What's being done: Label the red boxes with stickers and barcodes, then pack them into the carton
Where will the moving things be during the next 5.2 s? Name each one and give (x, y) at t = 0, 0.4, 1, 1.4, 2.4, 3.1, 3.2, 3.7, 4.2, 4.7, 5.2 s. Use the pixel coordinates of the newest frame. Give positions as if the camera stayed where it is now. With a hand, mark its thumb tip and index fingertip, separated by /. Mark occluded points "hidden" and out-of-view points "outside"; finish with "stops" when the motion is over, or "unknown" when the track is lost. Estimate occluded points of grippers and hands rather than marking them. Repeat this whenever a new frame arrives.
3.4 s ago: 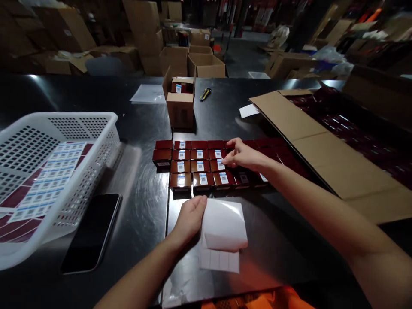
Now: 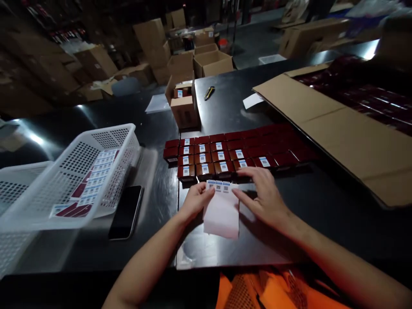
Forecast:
white sticker backing sheet: (221, 209) (221, 201) (223, 209) (221, 192) (225, 214) (224, 213) (224, 214) (225, 215) (225, 211) (223, 209) (225, 215)
blue and white barcode sticker: (226, 187) (225, 190) (229, 194) (224, 187) (263, 150) (257, 153) stops
blue and white barcode sticker: hidden hidden hidden hidden (221, 194) (221, 193) (221, 193) (229, 181) (236, 144) stops
right hand: (232, 192)/(233, 178) (128, 254)/(131, 219) (104, 285)/(112, 243) (216, 231)/(210, 222) (263, 147)/(266, 139) (256, 152)/(267, 137) (251, 155)/(259, 143) (230, 174)/(230, 175) (236, 142)/(238, 132) (224, 163)/(226, 150) (221, 179)/(220, 181)

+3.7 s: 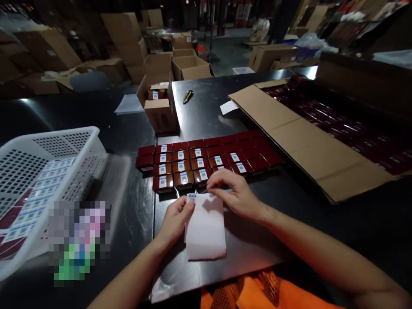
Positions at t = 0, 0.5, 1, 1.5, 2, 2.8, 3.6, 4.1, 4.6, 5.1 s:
white sticker backing sheet: (205, 227) (205, 222) (203, 220) (205, 227) (207, 223) (209, 223) (206, 193) (208, 220) (212, 239) (241, 234)
blue and white barcode sticker: (209, 191) (215, 149) stops
blue and white barcode sticker: (192, 197) (192, 197) (189, 195) (195, 199) (213, 139) stops
blue and white barcode sticker: hidden hidden hidden hidden hidden hidden hidden hidden (271, 155) (256, 164)
left hand: (196, 200)/(194, 208) (198, 199)/(197, 206) (194, 197)/(194, 204) (193, 195)/(191, 207) (194, 195)/(190, 208) (189, 193)/(191, 205) (191, 210)/(186, 193) (196, 213)/(195, 208) (206, 216)/(202, 220) (234, 196)/(228, 205)
right hand: (209, 183)/(209, 184) (214, 147)/(217, 137) (203, 170)/(205, 156) (200, 190)/(199, 191) (211, 139)/(214, 128) (196, 198)/(195, 184) (218, 210)/(214, 197) (215, 206)/(220, 202) (269, 156)/(274, 148) (257, 161)/(260, 150)

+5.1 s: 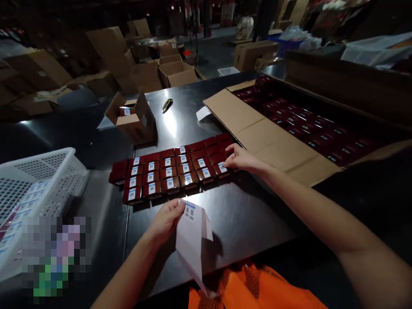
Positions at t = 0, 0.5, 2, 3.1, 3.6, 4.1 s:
blue and white barcode sticker: hidden (195, 201) (219, 156) (215, 157) stops
blue and white barcode sticker: hidden hidden (187, 205) (180, 205) (214, 147) (212, 149)
right hand: (221, 164)/(225, 153) (219, 168)/(226, 152) (220, 153)/(223, 142) (187, 212)/(182, 212) (215, 146)/(217, 134) (211, 152)/(216, 134)

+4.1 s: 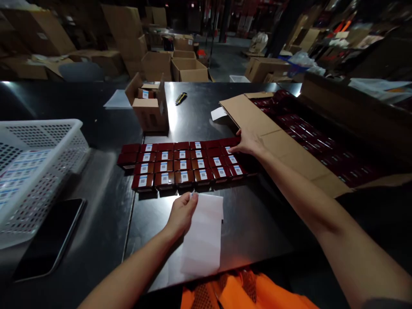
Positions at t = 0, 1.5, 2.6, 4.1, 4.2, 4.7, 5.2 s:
white sticker backing sheet: (203, 233) (205, 237) (211, 243) (210, 234) stops
blue and white barcode sticker: hidden hidden (220, 200) (213, 143) stops
blue and white barcode sticker: hidden hidden (213, 202) (209, 199) (208, 197) (226, 149) (227, 142)
left hand: (198, 194)/(196, 205) (199, 194)/(196, 209) (205, 204)/(198, 199) (204, 198)/(196, 202) stops
right hand: (227, 153)/(235, 137) (214, 154)/(222, 135) (220, 201)/(216, 192) (212, 144)/(220, 132) (209, 156)/(214, 149) (229, 148)/(227, 146) (225, 141)/(228, 127)

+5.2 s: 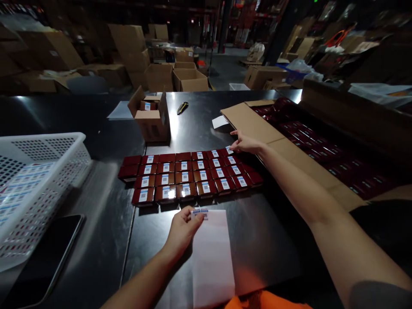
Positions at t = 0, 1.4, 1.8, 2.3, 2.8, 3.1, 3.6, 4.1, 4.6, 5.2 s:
white sticker backing sheet: (212, 256) (211, 267) (211, 267) (210, 268) (215, 270) (215, 266) (216, 263) (217, 260) (225, 251) (215, 264)
blue and white barcode sticker: (205, 215) (265, 173) (257, 174) stops
blue and white barcode sticker: hidden hidden hidden hidden hidden hidden hidden hidden (230, 209) (224, 223)
blue and white barcode sticker: hidden hidden hidden hidden hidden hidden hidden hidden (221, 211) (216, 223)
left hand: (207, 212)/(199, 218) (206, 212)/(200, 222) (205, 212)/(199, 220) (206, 212)/(199, 222) (202, 210)/(199, 221) (203, 210)/(200, 222) (203, 210)/(200, 223) (200, 206)/(201, 218) (205, 223)/(203, 206) (214, 230)/(207, 223)
right hand: (227, 150)/(230, 135) (261, 170)/(263, 168) (256, 174)/(261, 157) (246, 176)/(254, 165) (212, 227)/(208, 231) (251, 164)/(254, 154) (249, 167)/(253, 152) (210, 209)/(211, 193) (229, 217)/(231, 198) (224, 223)/(228, 202)

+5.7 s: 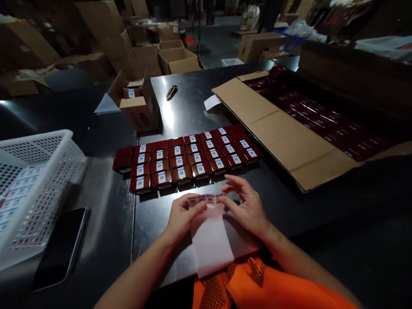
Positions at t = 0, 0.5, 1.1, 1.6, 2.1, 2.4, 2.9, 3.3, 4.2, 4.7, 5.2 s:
white sticker backing sheet: (211, 235) (211, 235) (209, 232) (209, 224) (208, 222) (207, 225) (206, 226) (207, 223) (204, 228) (196, 238) (204, 225)
blue and white barcode sticker: (220, 199) (219, 199) (222, 196) (242, 132) (240, 135) stops
blue and white barcode sticker: (211, 199) (212, 199) (211, 193) (213, 189) (213, 188) (212, 189) (203, 180) (241, 119) (234, 128) (221, 129) hidden
blue and white barcode sticker: hidden hidden (201, 197) (203, 197) (203, 197) (204, 196) (200, 191) (202, 194) (198, 192) (186, 188) (123, 149)
left hand: (208, 202)/(204, 199) (207, 202)/(203, 200) (203, 197)/(204, 201) (205, 197)/(206, 200) (206, 197)/(207, 202) (206, 196)/(207, 199) (201, 191)/(202, 194) (202, 193)/(205, 198) (200, 191)/(203, 194) (179, 184)/(190, 189) (200, 188)/(198, 205)
right hand: (220, 197)/(224, 176) (219, 196)/(228, 174) (223, 196)/(225, 199) (243, 130)/(241, 119) (237, 137)/(239, 121) (237, 130)/(244, 116) (206, 191)/(204, 193) (240, 121)/(239, 116) (232, 124)/(241, 112) (189, 190)/(185, 187) (121, 144)/(130, 148)

